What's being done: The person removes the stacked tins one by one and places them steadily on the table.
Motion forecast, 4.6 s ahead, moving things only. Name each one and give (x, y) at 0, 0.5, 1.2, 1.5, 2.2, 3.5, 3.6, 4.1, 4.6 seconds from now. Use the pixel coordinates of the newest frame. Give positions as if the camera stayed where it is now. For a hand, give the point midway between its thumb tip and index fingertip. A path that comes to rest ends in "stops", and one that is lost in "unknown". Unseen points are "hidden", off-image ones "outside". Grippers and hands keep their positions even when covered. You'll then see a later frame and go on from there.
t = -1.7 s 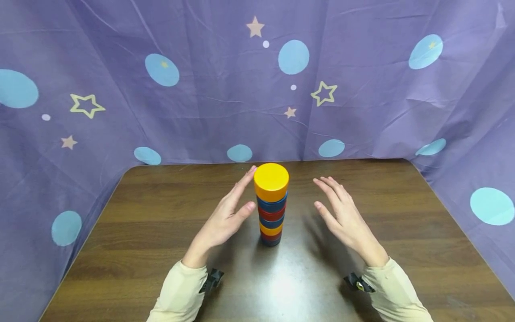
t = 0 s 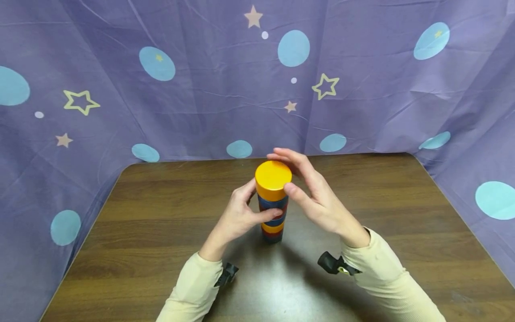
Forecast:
yellow round tin: (274, 180) (273, 178) (291, 168) (307, 164) (311, 176) (312, 194) stops
right hand: (273, 167) (264, 173) (282, 164) (297, 161) (301, 174) (304, 193) (304, 192) (303, 190) (306, 185)

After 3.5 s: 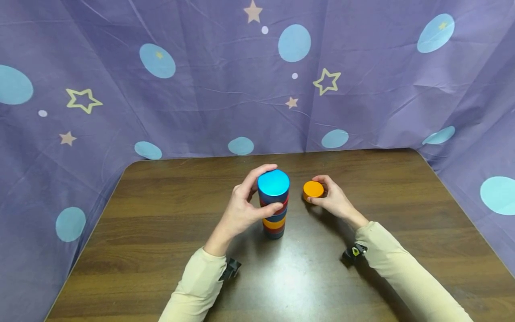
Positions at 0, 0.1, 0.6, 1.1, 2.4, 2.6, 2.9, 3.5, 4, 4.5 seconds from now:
blue round tin: (274, 188) (274, 188) (274, 188) (274, 188) (274, 188) (274, 188) (272, 187) (279, 182) (294, 179) (305, 178)
right hand: (305, 189) (305, 189) (304, 187) (307, 181) (285, 180) (275, 184) (264, 184) (272, 180) (287, 178) (300, 177)

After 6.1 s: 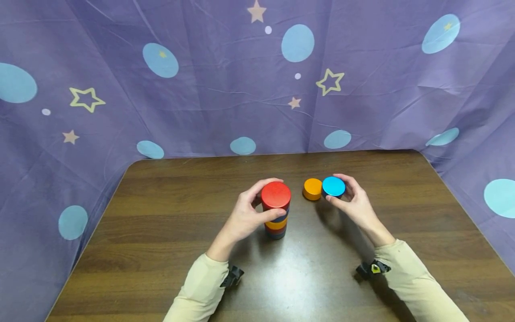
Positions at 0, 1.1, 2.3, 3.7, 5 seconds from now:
right hand: (324, 186) (328, 185) (329, 186) (325, 180) (289, 193)

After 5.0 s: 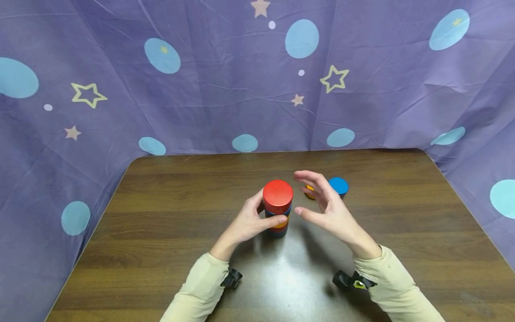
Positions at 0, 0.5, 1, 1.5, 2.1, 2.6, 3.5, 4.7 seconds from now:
red round tin: (278, 196) (278, 196) (279, 197) (289, 194) (306, 188) (323, 179) (352, 173) (363, 183)
right hand: (291, 192) (276, 195) (273, 195) (283, 190) (301, 186) (317, 178) (347, 171) (357, 181)

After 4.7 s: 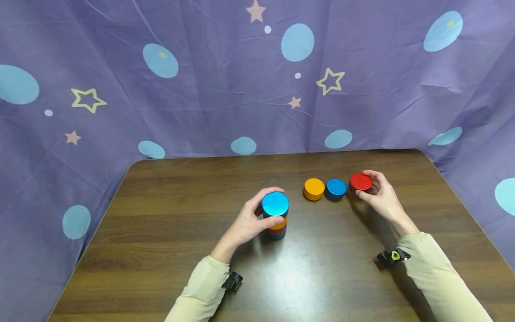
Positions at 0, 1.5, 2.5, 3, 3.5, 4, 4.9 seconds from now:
right hand: (355, 182) (354, 185) (353, 176) (334, 179) (310, 192) (293, 199) (269, 204)

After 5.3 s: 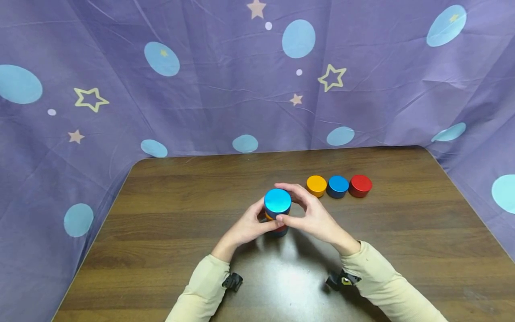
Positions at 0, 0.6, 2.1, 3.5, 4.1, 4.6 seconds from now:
blue round tin: (278, 204) (289, 200) (324, 193) (373, 182) (385, 181) (388, 182)
right hand: (270, 202) (282, 198) (318, 191) (366, 179) (377, 178) (381, 179)

